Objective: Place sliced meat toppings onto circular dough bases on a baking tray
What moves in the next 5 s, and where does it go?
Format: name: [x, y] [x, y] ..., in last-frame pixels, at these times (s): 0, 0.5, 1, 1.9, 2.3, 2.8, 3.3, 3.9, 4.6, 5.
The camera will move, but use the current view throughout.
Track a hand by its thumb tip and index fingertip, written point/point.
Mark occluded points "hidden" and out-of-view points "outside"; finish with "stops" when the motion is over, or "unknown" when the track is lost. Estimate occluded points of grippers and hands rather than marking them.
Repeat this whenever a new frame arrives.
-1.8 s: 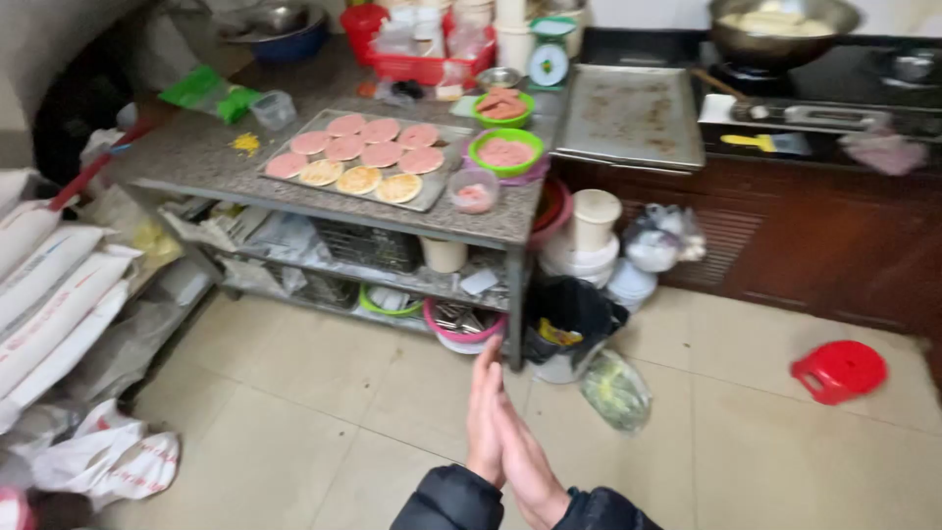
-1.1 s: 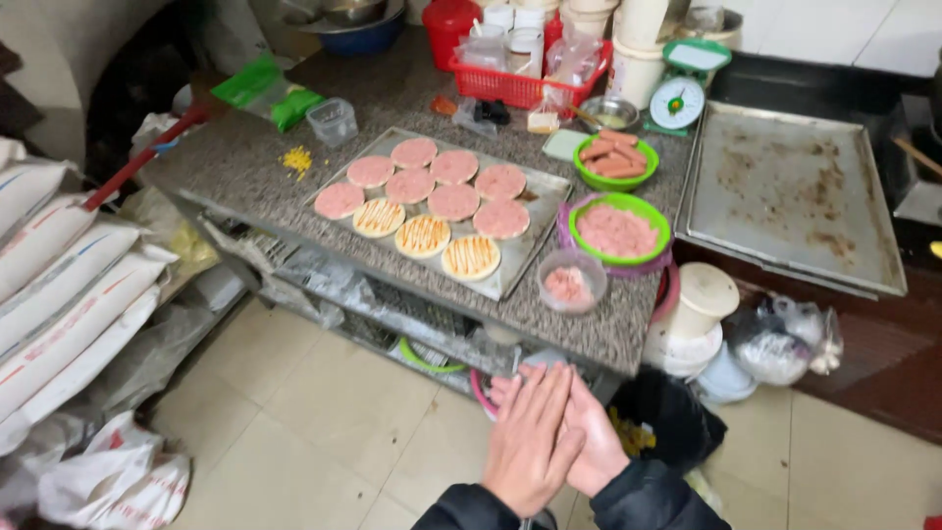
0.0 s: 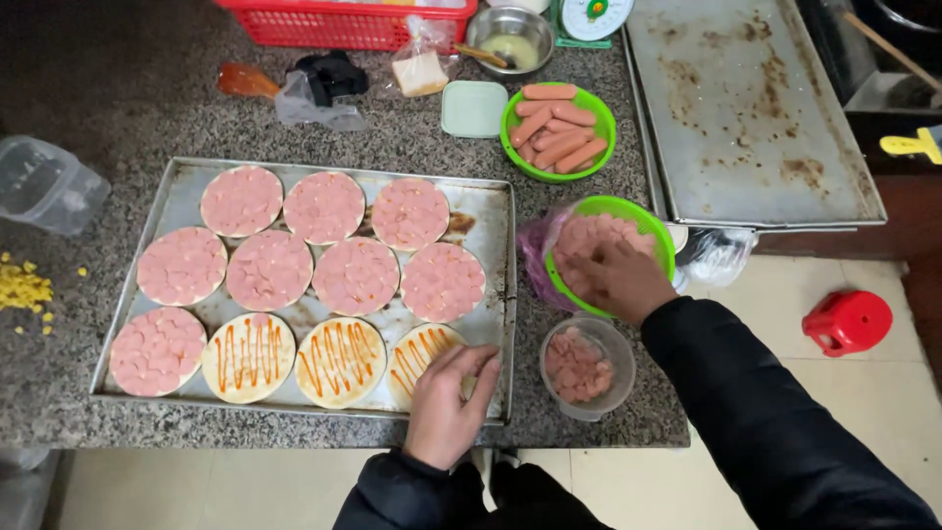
handful of round pink sausage slices: hidden hidden hidden [616, 267] [624, 263] [502, 322] [384, 343] [319, 348] [309, 351] [307, 353]
left hand: [495, 364]/[499, 352] [511, 356]/[512, 345] [529, 353]/[531, 338] [528, 358]/[530, 345] [526, 359]/[529, 346] [491, 349]/[480, 330] [351, 354]/[351, 353] [215, 342]/[216, 344] [248, 340]/[242, 345] [270, 339]/[257, 344]
right hand: [584, 287]/[564, 261] [604, 272]/[605, 264] [595, 295]/[604, 270] [613, 265]/[610, 244] [619, 248]/[612, 244] [503, 319]/[501, 315] [384, 339]/[387, 342] [318, 342]/[320, 345] [309, 345]/[309, 348] [307, 346]/[306, 351]

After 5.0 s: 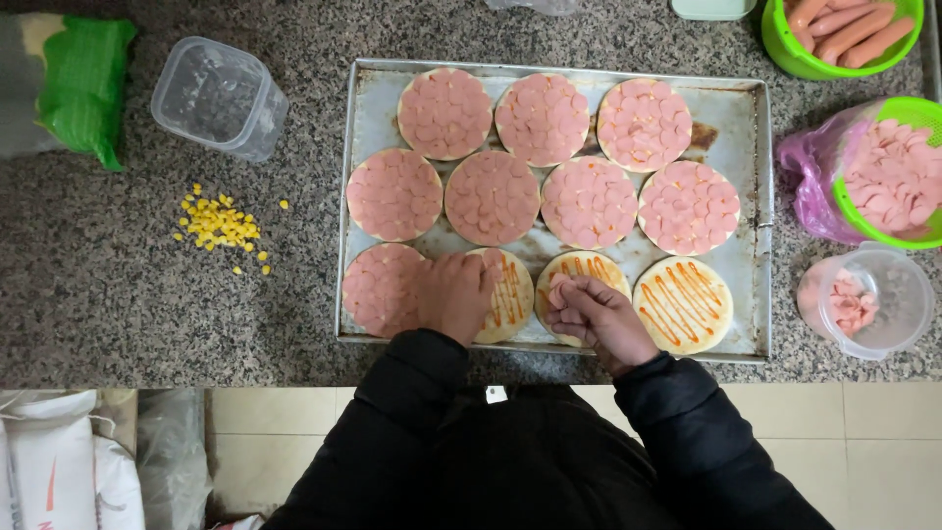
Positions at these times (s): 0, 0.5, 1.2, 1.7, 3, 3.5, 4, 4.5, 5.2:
handful of round pink sausage slices: [561, 291] [547, 302] [531, 310] [537, 307] [536, 311] [529, 311] stops
left hand: [493, 274]/[477, 279] [511, 275]/[502, 280] [500, 295]/[487, 303] [492, 281]/[475, 299] [487, 308]/[476, 314] [518, 314]/[512, 313] [466, 310]/[459, 322] [488, 317]/[476, 321] [492, 327]/[476, 332]
right hand: [562, 285]/[557, 289] [547, 294]/[540, 294] [540, 297]/[531, 303] [542, 303]/[535, 304] [540, 312]/[530, 307] [530, 316]/[528, 308] stops

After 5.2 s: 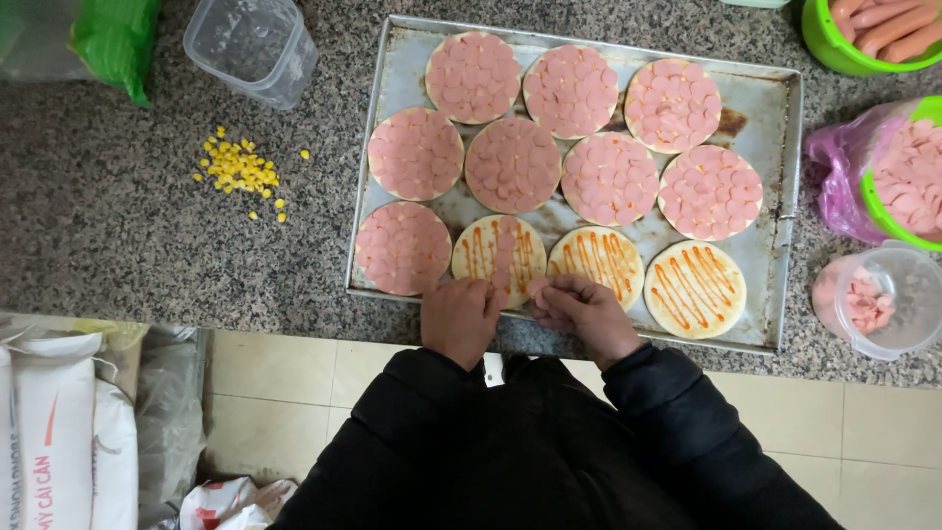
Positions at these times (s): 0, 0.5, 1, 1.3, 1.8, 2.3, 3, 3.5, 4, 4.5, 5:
handful of round pink sausage slices: [539, 290] [530, 292] [518, 280] [519, 277] [537, 268] [542, 270] [522, 281] [526, 277] stops
left hand: [503, 297]/[486, 301] [523, 276]/[514, 278] [511, 257]/[506, 265] [509, 249]/[506, 252] [497, 232]/[489, 233] [492, 225]/[480, 227] [526, 259]/[516, 244] [483, 236]/[474, 239] [481, 227]/[467, 231] [507, 253]/[498, 263] [472, 249]/[466, 247]
right hand: [544, 293]/[540, 285] [531, 290]/[527, 280] [521, 273]/[517, 265] [519, 272]/[513, 266] [542, 266]/[536, 262] [546, 265]/[540, 264] [518, 276]/[513, 273] [526, 270]/[521, 258] [531, 272]/[524, 252] [520, 273]/[515, 248] [526, 267]/[519, 253]

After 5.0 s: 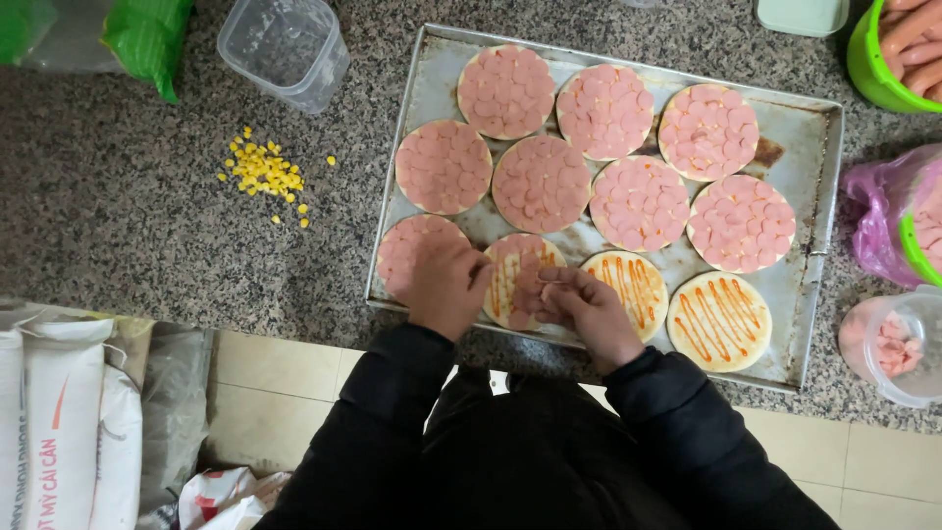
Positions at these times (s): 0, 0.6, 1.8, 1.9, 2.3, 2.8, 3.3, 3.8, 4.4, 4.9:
handful of round pink sausage slices: [549, 294] [543, 299] [545, 296] [546, 296] [547, 297] [544, 304] [545, 307] [562, 298] [542, 303] [532, 306]
left hand: [493, 267]/[487, 264] [495, 257]/[478, 259] [472, 271]/[465, 282] [459, 267]/[451, 277] [481, 268]/[472, 287] [489, 272]/[477, 284] [538, 312]/[529, 314] [492, 289]/[480, 303] [509, 299]/[508, 290] [521, 300]/[517, 304]
right hand: [548, 290]/[541, 273] [541, 294]/[535, 283] [549, 285]/[535, 286] [552, 282]/[539, 287] [557, 283]/[551, 287] [563, 276]/[552, 289] [561, 283]/[554, 291] [553, 293]/[555, 280] [546, 307]/[536, 287] [539, 300]/[527, 298]

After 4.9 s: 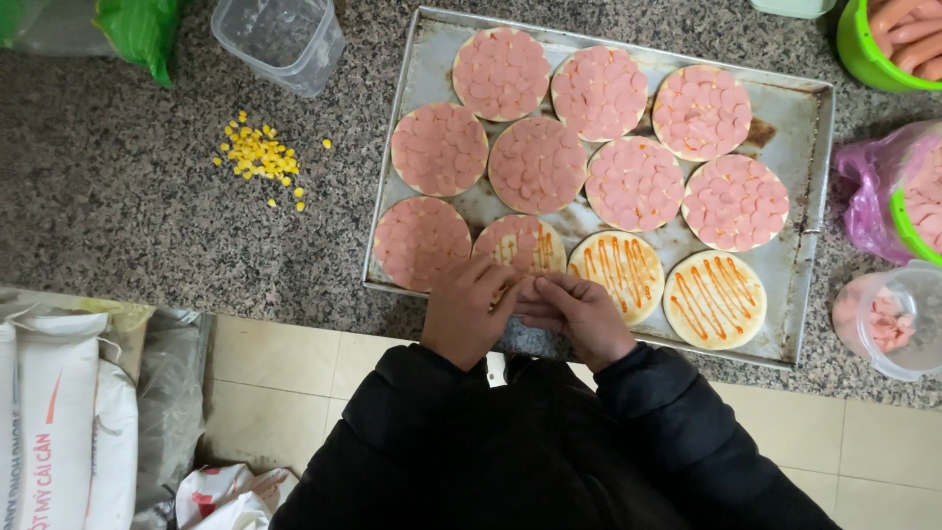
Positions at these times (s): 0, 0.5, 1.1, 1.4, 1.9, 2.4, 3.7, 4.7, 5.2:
handful of round pink sausage slices: [530, 289] [544, 280] [549, 279] [547, 281] hidden hidden hidden hidden hidden
handful of small pink sausage scraps: hidden hidden hidden hidden hidden hidden [867, 313] [773, 297] [627, 294]
left hand: [519, 278]/[515, 283] [476, 275]/[467, 282] [495, 287]/[477, 296] [493, 278]/[481, 296] [589, 307]/[588, 295] [734, 329]/[732, 321] [802, 343]/[794, 337] [792, 304]/[781, 280] [627, 284]/[621, 288]
right hand: [536, 282]/[524, 281] [552, 276]/[541, 273] [552, 283]/[547, 275] [558, 270]/[546, 278] [592, 293]/[586, 302] outside [876, 304]/[881, 291] [791, 293]/[778, 283] [643, 285]/[629, 281]

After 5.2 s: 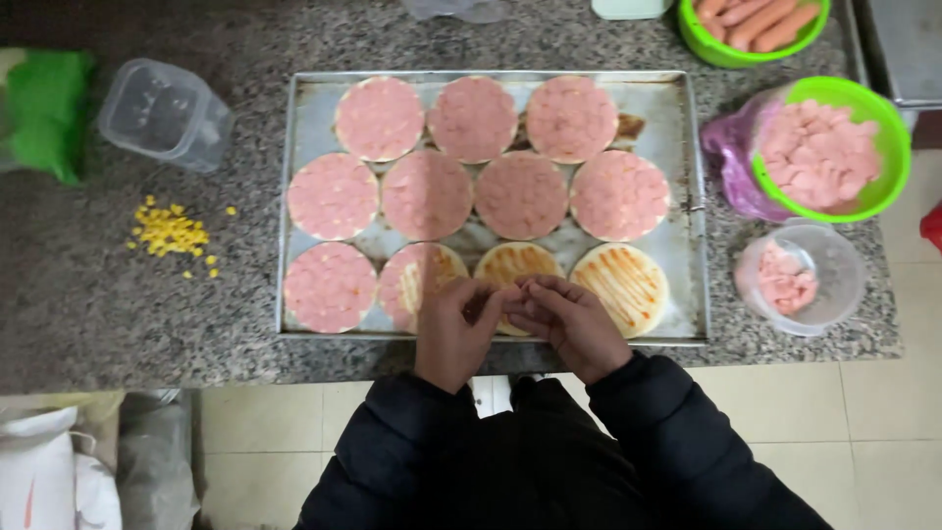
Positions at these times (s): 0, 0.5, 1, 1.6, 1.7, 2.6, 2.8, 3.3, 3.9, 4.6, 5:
handful of small pink sausage scraps: [517, 297] [461, 312] [449, 314] [462, 302] [467, 303] [451, 315] [457, 312] [470, 299] [468, 293] [509, 277] [571, 275]
left hand: [499, 288]/[500, 292] [439, 304]/[441, 298] [422, 305]/[423, 305] [382, 309]/[382, 313] [414, 328]/[411, 328] [417, 310]/[415, 316] [431, 305]/[426, 309] [419, 272]/[414, 276] [416, 264]/[401, 267] [455, 234]/[451, 233] [537, 211]/[530, 214]
right hand: [528, 286]/[518, 285] [462, 301]/[459, 298] [449, 303]/[443, 297] [461, 296]/[462, 283] [465, 300]/[467, 286] [459, 306]/[454, 297] [457, 302]/[453, 290] [478, 283]/[464, 279] [477, 278]/[461, 273] [513, 269]/[508, 260] [577, 262]/[575, 252]

